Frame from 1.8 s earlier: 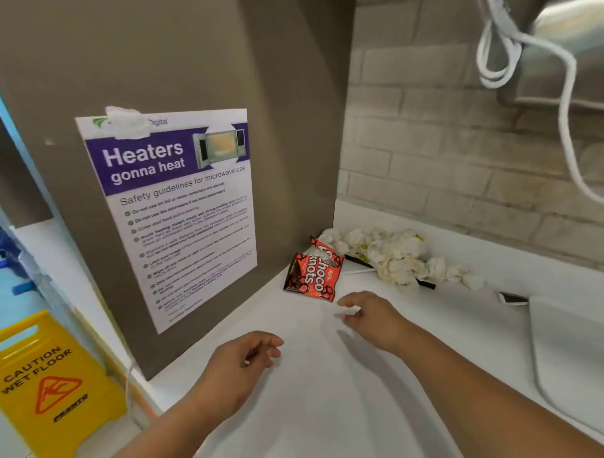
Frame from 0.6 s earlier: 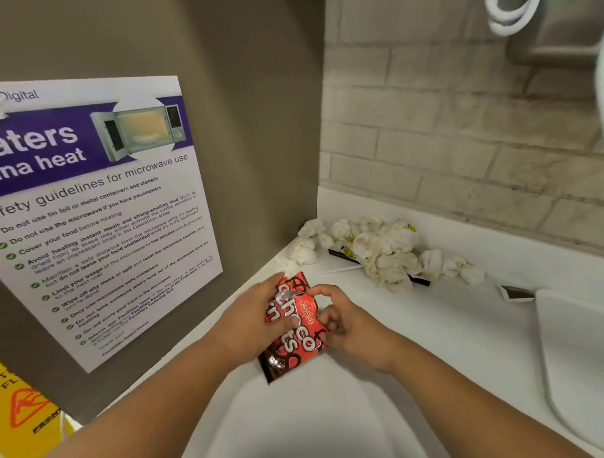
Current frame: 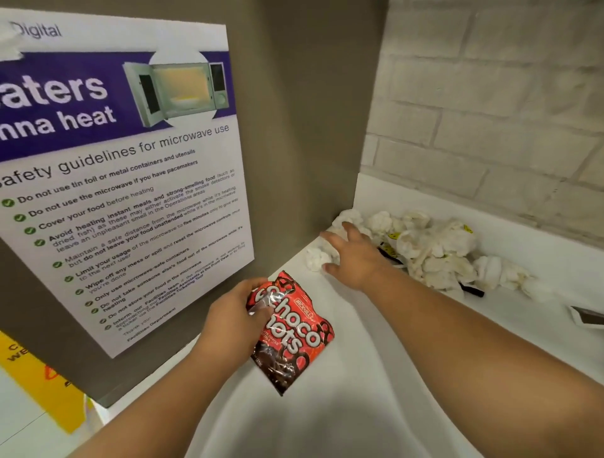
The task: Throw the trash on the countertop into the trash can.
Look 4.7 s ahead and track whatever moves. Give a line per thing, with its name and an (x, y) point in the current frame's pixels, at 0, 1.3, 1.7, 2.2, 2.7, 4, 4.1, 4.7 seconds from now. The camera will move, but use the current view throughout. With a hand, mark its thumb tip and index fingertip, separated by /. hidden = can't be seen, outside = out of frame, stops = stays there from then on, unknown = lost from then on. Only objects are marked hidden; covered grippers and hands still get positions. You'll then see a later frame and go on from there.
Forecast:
red Choco Knots snack bag: (289, 332) outside outside outside outside outside outside outside
crumpled white tissue ball: (318, 257) (147, 426) outside outside outside outside outside hidden
left hand: (266, 300)/(268, 279) outside outside outside outside outside outside outside
right hand: (324, 262)/(322, 230) (163, 445)/(156, 426) outside outside outside outside outside outside

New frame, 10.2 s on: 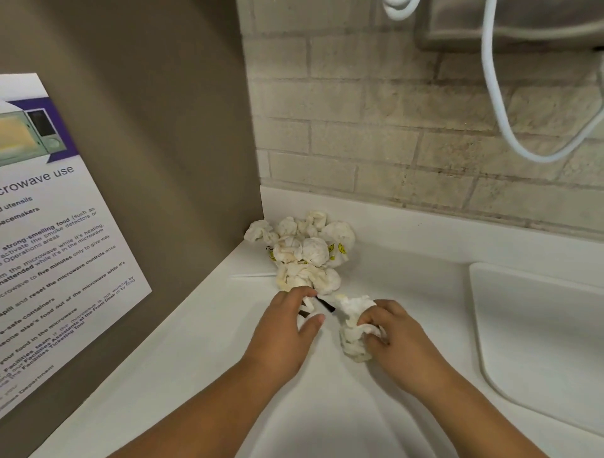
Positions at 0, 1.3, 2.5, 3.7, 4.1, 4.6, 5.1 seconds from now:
small bunch of white tissues: (306, 307) (240, 376) outside outside outside outside outside
wad of white tissues: (358, 326) (320, 254) outside outside outside outside outside
left hand: (324, 311)/(319, 287) (240, 402)/(242, 366) outside outside outside outside outside
right hand: (368, 334)/(357, 331) (326, 258)/(328, 248) outside outside outside outside outside

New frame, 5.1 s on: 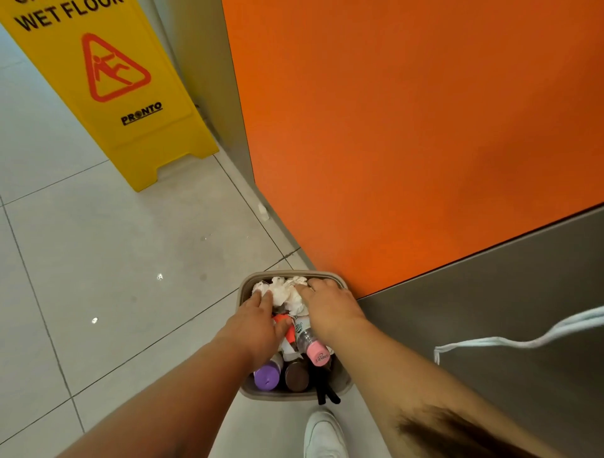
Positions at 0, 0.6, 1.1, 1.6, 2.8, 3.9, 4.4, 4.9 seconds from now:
small bunch of white tissues: (269, 291) (269, 306) (269, 306) hidden hidden hidden hidden hidden
wad of white tissues: (293, 293) (311, 310) (311, 310) hidden hidden hidden hidden hidden
left hand: (289, 314)/(271, 287) (269, 302)/(260, 263) unknown
right hand: (313, 313)/(297, 278) (310, 304)/(288, 263) unknown

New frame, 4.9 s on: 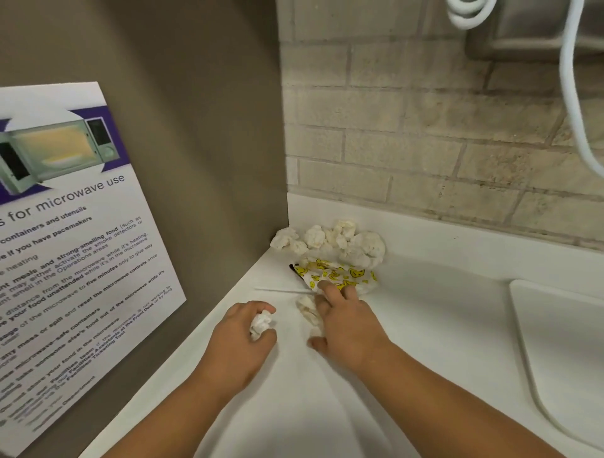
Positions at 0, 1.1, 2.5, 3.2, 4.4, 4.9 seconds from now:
twisted tissue strip: hidden (304, 402) outside hidden hidden hidden
small white tissue ball: (261, 324) (176, 417) outside outside outside hidden
stained crumpled tissue: (312, 312) (266, 372) outside outside outside outside
left hand: (270, 327)/(278, 310) (172, 416)/(197, 395) outside outside outside outside
right hand: (307, 332)/(317, 294) (284, 371)/(267, 357) outside outside outside outside

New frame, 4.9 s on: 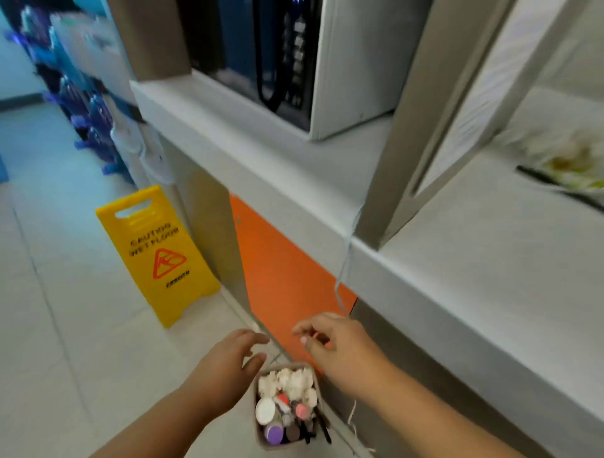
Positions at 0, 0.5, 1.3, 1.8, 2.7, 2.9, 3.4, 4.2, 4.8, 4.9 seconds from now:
yellow and white wrapper: (574, 170) (574, 170) (570, 183) (591, 161) (520, 247) (520, 254) (522, 239) (474, 243) (415, 252) (389, 263)
black and white straws: (561, 188) (561, 188) (561, 188) (561, 188) (561, 188) (575, 191) (569, 213) (558, 243) (527, 237) (492, 244)
left hand: (266, 352)/(275, 340) (436, 261)/(456, 251) (595, 212)/(599, 209) outside (559, 226)/outside outside/(587, 233) (570, 240)/(598, 231) (531, 228)/(516, 229) (493, 245)/(480, 231) (459, 257)/(451, 243)
right hand: (302, 336)/(289, 332) (552, 254)/(539, 249) outside outside outside (603, 210)/(594, 182) outside/(587, 218) outside (587, 242)/(582, 235) (553, 251)/(537, 241)

